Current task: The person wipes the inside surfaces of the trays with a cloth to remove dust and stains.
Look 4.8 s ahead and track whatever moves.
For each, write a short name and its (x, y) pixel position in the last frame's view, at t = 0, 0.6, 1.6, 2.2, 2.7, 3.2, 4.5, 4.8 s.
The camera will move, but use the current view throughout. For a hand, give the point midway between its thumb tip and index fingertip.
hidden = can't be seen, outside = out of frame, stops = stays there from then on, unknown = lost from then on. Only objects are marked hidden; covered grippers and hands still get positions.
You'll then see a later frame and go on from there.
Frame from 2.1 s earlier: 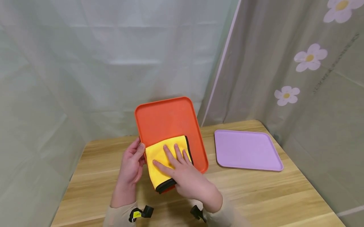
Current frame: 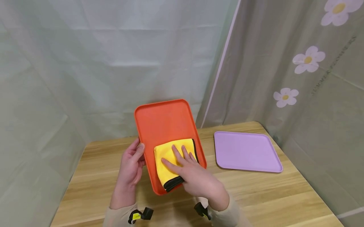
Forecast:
yellow cloth with black trim: (176, 163) (169, 168) (182, 160) (182, 161) (182, 162) (176, 166) (171, 175) (172, 176)
right hand: (170, 170) (163, 177) (177, 167) (178, 166) (176, 168) (171, 173) (164, 186) (167, 187)

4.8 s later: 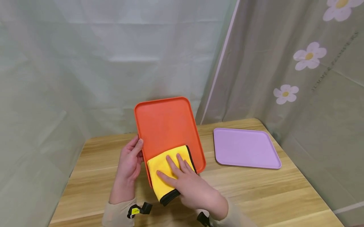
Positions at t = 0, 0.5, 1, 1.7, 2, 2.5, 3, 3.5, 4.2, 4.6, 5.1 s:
yellow cloth with black trim: (171, 173) (178, 169) (183, 166) (182, 170) (175, 176) (173, 179) (181, 173) (186, 170) (178, 175) stops
right hand: (166, 183) (173, 177) (178, 172) (176, 177) (170, 186) (168, 188) (178, 180) (183, 175) (173, 182) (171, 185) (175, 186)

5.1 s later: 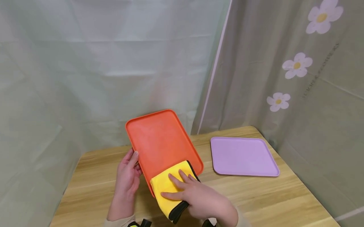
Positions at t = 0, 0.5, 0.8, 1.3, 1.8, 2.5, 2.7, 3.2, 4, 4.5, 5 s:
orange tray: (163, 149) (162, 151) (161, 151) (162, 153) (159, 165) (138, 183) (136, 184) (134, 187) stops
yellow cloth with black trim: (175, 189) (186, 184) (189, 181) (188, 181) (189, 186) (204, 175) (205, 174) (204, 175) (205, 175) (205, 175) (208, 173)
left hand: (132, 148) (129, 149) (129, 149) (131, 148) (124, 158) (106, 173) (106, 174) (103, 176) (103, 180) (102, 183) (99, 177)
right hand: (173, 199) (187, 192) (189, 189) (186, 181) (190, 176) (207, 170) (208, 169) (205, 170) (207, 170) stops

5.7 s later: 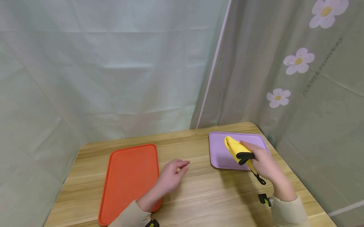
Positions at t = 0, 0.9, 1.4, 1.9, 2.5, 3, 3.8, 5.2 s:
yellow cloth with black trim: (239, 151) (254, 149) (254, 149) (254, 150) (255, 152) (253, 150) (246, 149) (240, 142)
purple tray: (241, 151) (241, 151) (241, 151) (242, 151) (242, 151) (237, 152) (226, 153) (209, 145)
left hand: (182, 165) (229, 173) (226, 170) (224, 169) (221, 169) (215, 165) (203, 163) (183, 146)
right hand: (240, 148) (257, 146) (257, 146) (257, 147) (259, 149) (257, 147) (249, 145) (241, 140)

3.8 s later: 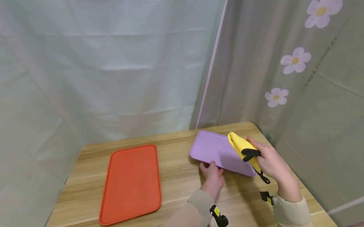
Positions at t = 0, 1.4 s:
yellow cloth with black trim: (244, 148) (237, 141)
purple tray: (224, 152) (207, 145)
left hand: (202, 163) (182, 146)
right hand: (247, 144) (239, 139)

